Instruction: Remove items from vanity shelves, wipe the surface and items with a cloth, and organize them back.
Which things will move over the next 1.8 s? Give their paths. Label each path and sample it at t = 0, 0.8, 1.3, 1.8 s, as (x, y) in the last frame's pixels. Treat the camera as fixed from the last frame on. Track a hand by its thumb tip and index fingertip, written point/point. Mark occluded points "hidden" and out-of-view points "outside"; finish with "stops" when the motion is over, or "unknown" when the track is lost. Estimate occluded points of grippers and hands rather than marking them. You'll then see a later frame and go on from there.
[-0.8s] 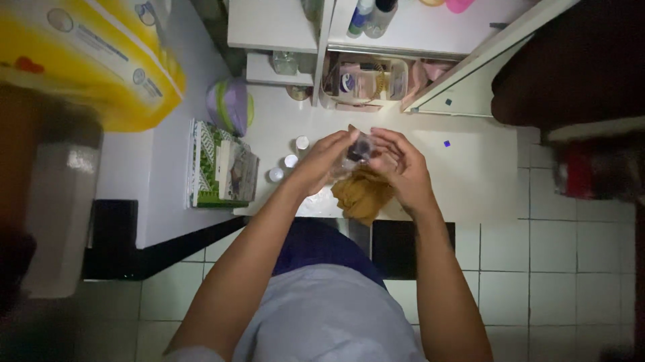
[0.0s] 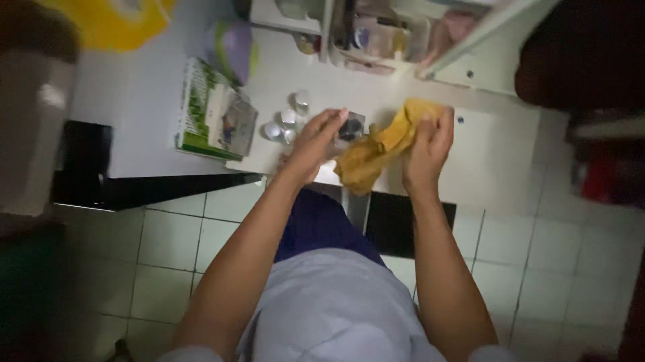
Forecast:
clear perfume bottle with dark cap: (348, 131) (401, 100) (397, 84) (398, 79)
yellow cloth: (386, 144) (431, 151) (421, 152) (423, 146)
left hand: (342, 114)/(348, 116) (389, 80)/(399, 80) (398, 71)/(403, 65) (395, 66)/(401, 60)
right hand: (424, 116)/(420, 110) (455, 111)/(474, 93) (424, 96)/(432, 73) (432, 80)/(435, 56)

